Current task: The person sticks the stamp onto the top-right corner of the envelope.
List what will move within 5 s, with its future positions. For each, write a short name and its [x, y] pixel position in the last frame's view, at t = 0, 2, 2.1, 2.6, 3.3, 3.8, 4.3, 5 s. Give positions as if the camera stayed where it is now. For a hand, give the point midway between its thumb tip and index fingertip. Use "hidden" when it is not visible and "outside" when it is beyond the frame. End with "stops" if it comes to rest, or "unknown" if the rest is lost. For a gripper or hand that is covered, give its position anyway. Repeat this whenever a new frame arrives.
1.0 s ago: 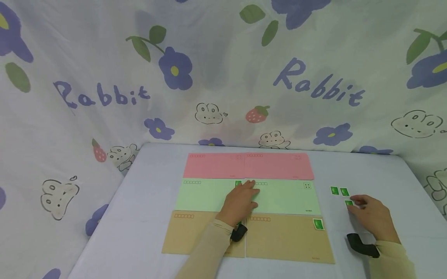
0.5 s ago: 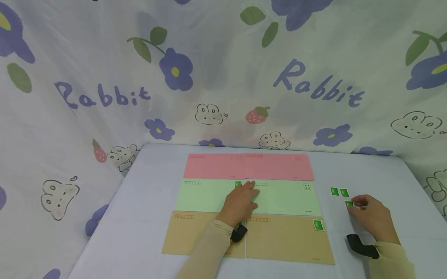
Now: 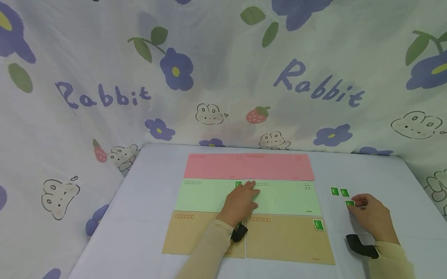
green postage stamp: [351, 205] [348, 202] [348, 202] [347, 201] [343, 199] [340, 196] [336, 194] [327, 190]
right hand: [348, 204] [350, 199] [350, 199] [348, 198] [345, 195] [341, 193] [336, 192] [327, 188]

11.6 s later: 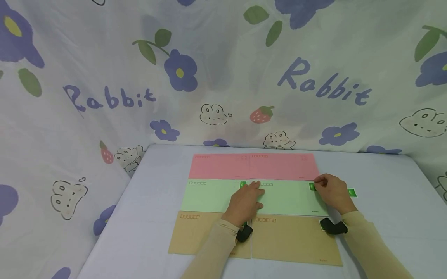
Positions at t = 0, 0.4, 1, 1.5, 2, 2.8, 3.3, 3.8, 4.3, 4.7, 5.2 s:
right hand: [310, 185] [310, 185] [311, 184] [313, 184] [315, 185] [325, 183] [330, 185] [336, 185] [341, 184] [344, 177] [348, 181]

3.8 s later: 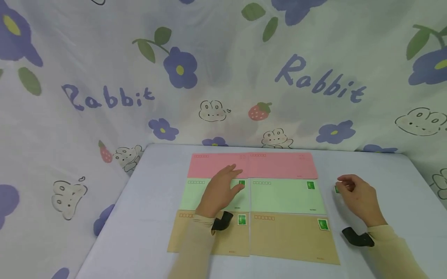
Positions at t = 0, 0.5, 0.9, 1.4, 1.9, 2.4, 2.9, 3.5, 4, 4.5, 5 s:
left hand: [236, 180] [220, 172] [214, 165] [205, 161] [200, 158] [196, 160] [197, 161] unknown
right hand: [333, 183] [338, 182] [342, 174] [345, 178] [345, 180] [346, 182] stops

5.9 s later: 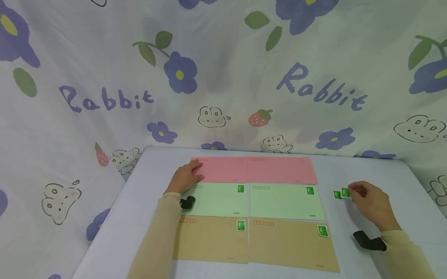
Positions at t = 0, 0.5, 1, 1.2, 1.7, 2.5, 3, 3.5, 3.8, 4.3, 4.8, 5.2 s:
green postage stamp: [346, 192] [338, 189] [329, 187] [326, 185] [316, 181] [299, 176] [288, 174] [282, 172] [277, 171] [270, 169] [263, 166] [258, 164]
right hand: [346, 191] [337, 187] [329, 184] [325, 183] [315, 177] [297, 173] [287, 172] [278, 170] [274, 168] [266, 166] [259, 163] [254, 161]

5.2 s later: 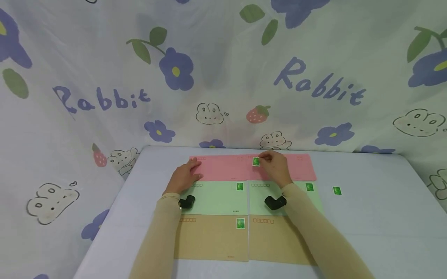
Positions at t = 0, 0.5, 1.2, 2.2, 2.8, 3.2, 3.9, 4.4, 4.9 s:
green postage stamp: [256, 161] [251, 159] [245, 155] [242, 155] stops
right hand: [252, 158] [246, 156] [241, 152] [237, 152] stops

